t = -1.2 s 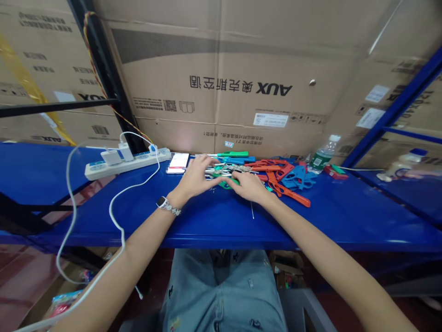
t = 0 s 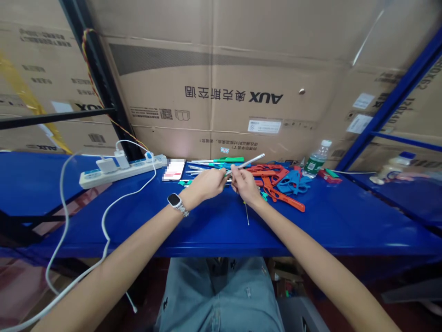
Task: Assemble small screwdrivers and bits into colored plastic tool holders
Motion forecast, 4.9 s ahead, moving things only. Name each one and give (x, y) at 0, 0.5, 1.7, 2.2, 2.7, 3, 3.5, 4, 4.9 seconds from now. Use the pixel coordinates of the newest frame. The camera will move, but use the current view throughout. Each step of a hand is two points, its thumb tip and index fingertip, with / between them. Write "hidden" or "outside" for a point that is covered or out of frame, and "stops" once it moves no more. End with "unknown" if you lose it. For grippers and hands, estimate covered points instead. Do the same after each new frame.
green long-nozzle lighter: (222, 176) (215, 183) (190, 186) (189, 185) (190, 186) stops
small green plastic piece: hidden hidden hidden (219, 189) (234, 172) (236, 168) (230, 171) (229, 176) (232, 176)
left hand: (227, 176)/(222, 180) (223, 183)/(221, 185) (201, 183)/(198, 186) (202, 183)/(198, 185) (204, 183)/(200, 185) stops
right hand: (231, 166)/(235, 181) (225, 171)/(231, 184) (215, 187)/(217, 189) (214, 192)/(216, 189) (231, 168)/(231, 167) (233, 163)/(236, 167) (228, 168)/(237, 173) (229, 173)/(235, 176) (231, 165)/(237, 180)

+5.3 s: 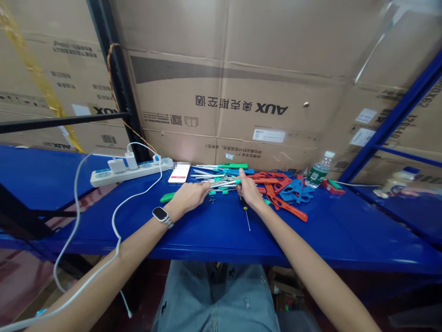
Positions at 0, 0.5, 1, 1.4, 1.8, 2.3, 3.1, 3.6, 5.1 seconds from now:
green long-nozzle lighter: (198, 191) (200, 190) (205, 189) (210, 188) (215, 189) (216, 184) (229, 183) (237, 169) (214, 210)
small green plastic piece: (238, 182) (232, 182) (217, 186) (220, 184) hidden hidden hidden hidden hidden
left hand: (210, 189)/(206, 190) (211, 186)/(208, 186) (214, 189)/(216, 174) (217, 190)/(220, 171) (218, 194)/(225, 168) (213, 189)/(209, 189) (228, 190)/(228, 191) (234, 192)/(237, 181) (214, 200)/(205, 208)
right hand: (238, 171)/(239, 186) (229, 175)/(236, 183) (216, 186)/(221, 190) (218, 186)/(221, 188) (218, 181)/(225, 186) (231, 173)/(236, 180) (234, 169)/(225, 178) (229, 174)/(228, 174) (240, 200)/(243, 190)

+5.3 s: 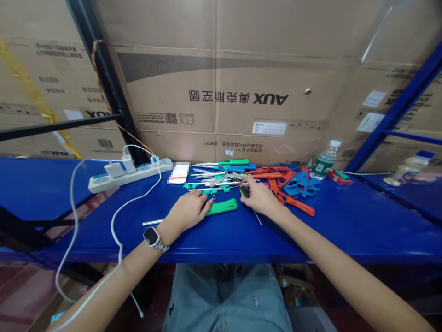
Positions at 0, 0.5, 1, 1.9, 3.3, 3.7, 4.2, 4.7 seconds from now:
black and yellow screwdriver: (250, 200) (225, 169) (224, 178) (247, 171) (247, 170) (245, 170) (251, 174) (241, 178)
left hand: (213, 200)/(205, 205) (201, 189)/(197, 200) (201, 189)/(197, 201) (228, 194)/(224, 190) (225, 191)/(226, 192) (226, 191)/(226, 192) (233, 210)/(229, 196) (228, 209)/(225, 203)
right hand: (244, 195)/(242, 184) (222, 168)/(227, 167) (221, 175)/(225, 176) (241, 162)/(243, 169) (240, 163)/(243, 166) (239, 164)/(244, 166) (238, 165)/(243, 168) (230, 171)/(236, 174)

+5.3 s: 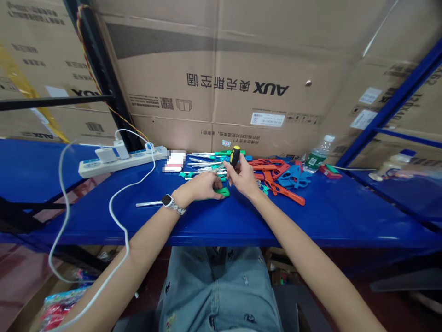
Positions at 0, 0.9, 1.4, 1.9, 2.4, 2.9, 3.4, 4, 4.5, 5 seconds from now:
left hand: (224, 198)/(221, 193) (237, 155)/(233, 150) (239, 150)/(240, 149) (239, 149)/(242, 154) (239, 150)/(242, 156) (241, 150)/(241, 153) (247, 154)/(235, 149) (245, 153)/(235, 151) (241, 148)/(235, 147) (226, 147)/(232, 147)
right hand: (223, 163)/(229, 164) (221, 166)/(228, 167) (224, 170)/(229, 173) (224, 170)/(225, 172) (225, 169)/(228, 170) (222, 170)/(233, 172) (222, 172)/(235, 172) (218, 170)/(227, 172) (220, 172)/(231, 173) (220, 174)/(226, 175)

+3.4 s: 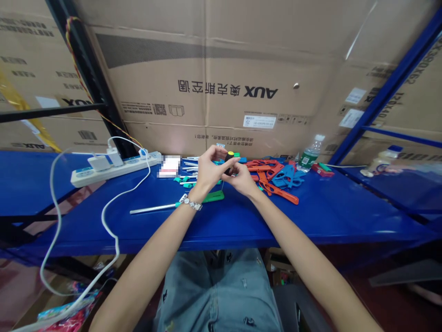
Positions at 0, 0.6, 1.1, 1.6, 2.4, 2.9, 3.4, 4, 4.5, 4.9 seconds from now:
green long-nozzle lighter: (207, 198) (207, 198) (207, 198) (207, 198) (206, 195) (204, 196) (205, 197) (218, 167) (233, 140) (235, 139)
black and yellow screwdriver: (227, 171) (223, 170) (221, 171) (221, 171) (223, 169) (224, 172) (235, 197) (240, 198) stops
left hand: (239, 157)/(227, 153) (237, 156)/(227, 154) (232, 152)/(228, 151) (218, 151)/(225, 151) (220, 200)/(216, 195) (218, 201)/(215, 194) (215, 201)/(211, 195) (223, 175)/(223, 170) (217, 158)/(217, 160) (217, 159)/(219, 155)
right hand: (215, 176)/(229, 175) (211, 174)/(221, 175) (213, 176)/(225, 176) (213, 178)/(220, 179) (216, 176)/(220, 177) (214, 176)/(224, 177) (227, 198)/(238, 201) (225, 177)/(226, 176) (247, 143)/(247, 145) (248, 142)/(248, 143)

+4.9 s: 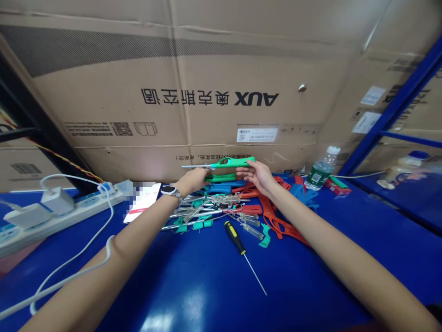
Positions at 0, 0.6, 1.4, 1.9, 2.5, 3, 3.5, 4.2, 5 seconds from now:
green long-nozzle lighter: (228, 163) (225, 165) (218, 176) (214, 181) stops
green long-nozzle lighter: (218, 178) (214, 181) (213, 182) (213, 184) (209, 188) stops
red plastic shell half: hidden hidden hidden hidden (257, 191) (256, 186) (256, 181) (229, 219) (232, 228)
red plastic shell half: hidden hidden hidden hidden (262, 188) (258, 184) (260, 181) (234, 217) (248, 206)
left hand: (209, 182)/(211, 176) (203, 183)/(208, 175) (197, 183)/(200, 182) (198, 185)/(200, 187) (239, 198)/(242, 199) (247, 194)/(249, 191) (252, 186)/(245, 174) (210, 213)/(214, 204) (209, 211)/(214, 209)
right hand: (245, 161)/(246, 163) (242, 163)/(244, 166) (229, 172)/(239, 177) (230, 185)/(234, 192) (271, 199)/(266, 197) (265, 191)/(259, 187) (264, 188)/(261, 184) (231, 225)/(229, 212) (251, 205)/(248, 213)

